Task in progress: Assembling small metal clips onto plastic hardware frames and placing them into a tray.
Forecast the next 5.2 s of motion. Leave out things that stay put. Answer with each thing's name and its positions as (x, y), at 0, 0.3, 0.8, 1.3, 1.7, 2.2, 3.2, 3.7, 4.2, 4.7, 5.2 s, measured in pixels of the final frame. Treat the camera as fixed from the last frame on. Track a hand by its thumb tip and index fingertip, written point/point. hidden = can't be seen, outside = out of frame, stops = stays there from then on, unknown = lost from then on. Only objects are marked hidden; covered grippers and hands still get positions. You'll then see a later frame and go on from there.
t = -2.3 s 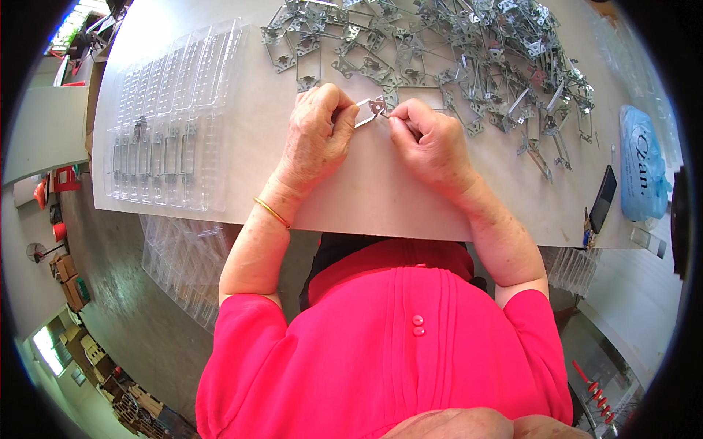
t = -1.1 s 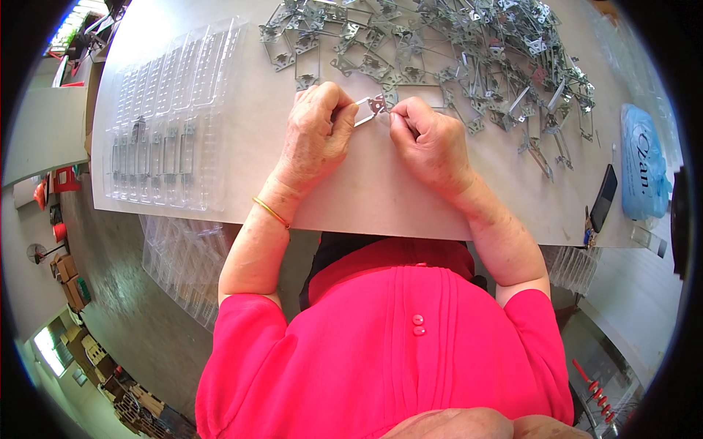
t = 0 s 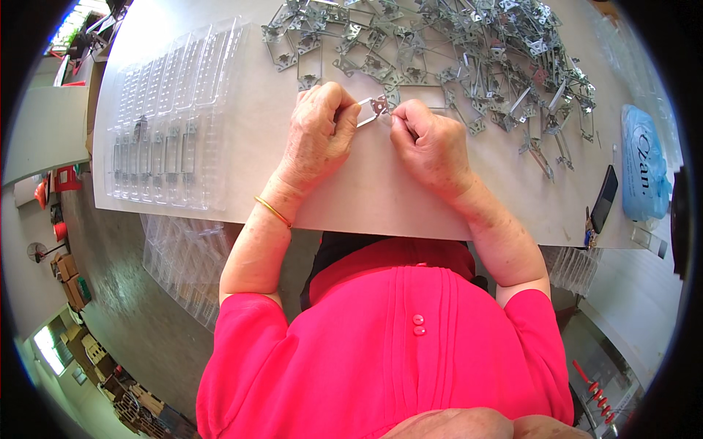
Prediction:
rectangular metal frame bracket: (362, 113) (363, 112) (363, 113) (362, 112) (363, 112) (363, 115) (376, 124) (382, 114) (371, 110) (374, 108) (390, 114)
left hand: (356, 109)/(349, 110) (356, 108)/(349, 110) (356, 108)/(349, 110) (355, 108)/(348, 110) (355, 108)/(349, 110) (355, 110)/(349, 112) (374, 119)/(369, 115) (379, 117)/(370, 92) (336, 84)/(330, 60) (297, 82)/(282, 66) (367, 98)/(374, 94)
right hand: (396, 118)/(403, 122) (397, 118)/(404, 122) (397, 118)/(403, 121) (396, 118)/(403, 120) (397, 117)/(403, 120) (398, 120)/(403, 122) (403, 115)/(404, 112) (409, 112)/(408, 108) (400, 114)/(398, 110) (406, 105)/(406, 103) (416, 103)/(414, 100)

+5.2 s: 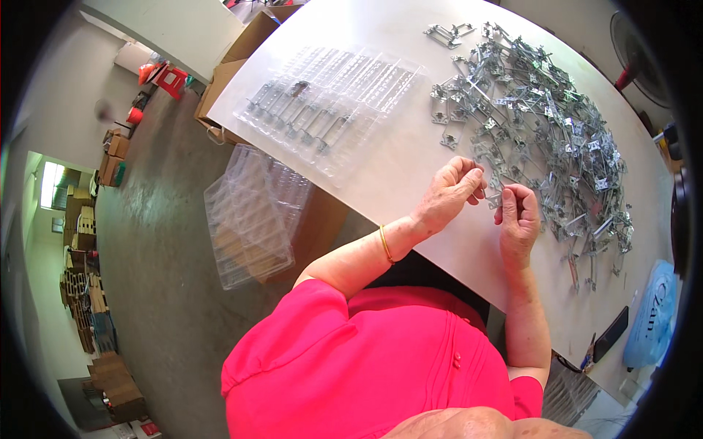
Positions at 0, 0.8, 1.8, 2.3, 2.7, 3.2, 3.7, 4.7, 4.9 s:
rectangular metal frame bracket: (488, 191) (467, 196) (473, 193) (497, 191) (497, 192) (469, 181) (468, 175) (476, 184) (477, 186)
left hand: (480, 171)/(483, 172) (472, 186)/(465, 194) (474, 185)/(473, 182) (479, 188)/(479, 184) (482, 196)/(480, 190) (465, 177)/(466, 175) (459, 169)/(462, 166) (475, 180)/(476, 176) (476, 182)/(477, 178)

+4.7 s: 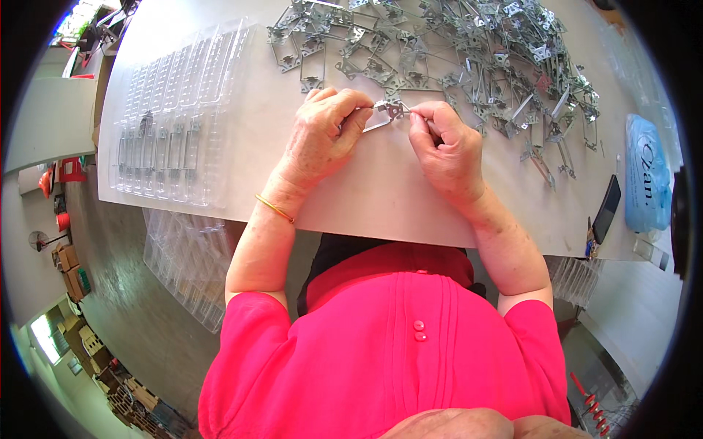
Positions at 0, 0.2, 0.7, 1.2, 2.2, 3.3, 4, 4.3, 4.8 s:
left hand: (368, 113)/(368, 108) (371, 115)/(369, 109) (369, 116)/(369, 105) (362, 113)/(365, 105) (365, 117)/(363, 109) (379, 130)/(375, 113) (378, 128)/(375, 110) (376, 128)/(374, 109) (367, 118)/(359, 113)

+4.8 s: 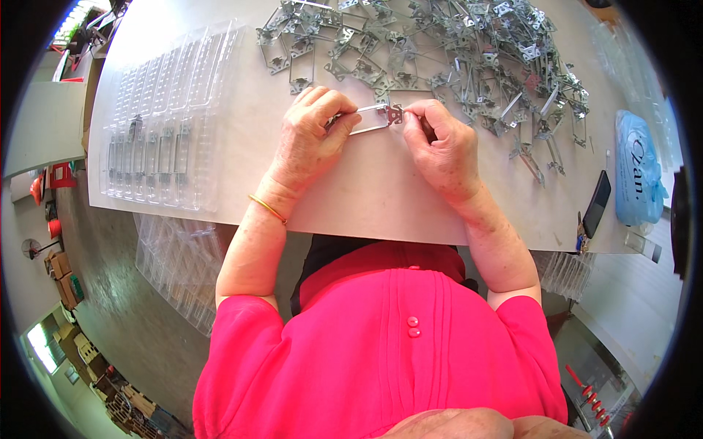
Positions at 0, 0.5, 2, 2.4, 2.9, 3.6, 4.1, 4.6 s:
left hand: (357, 118)/(349, 113) (358, 134)/(356, 111) (357, 133)/(363, 113) stops

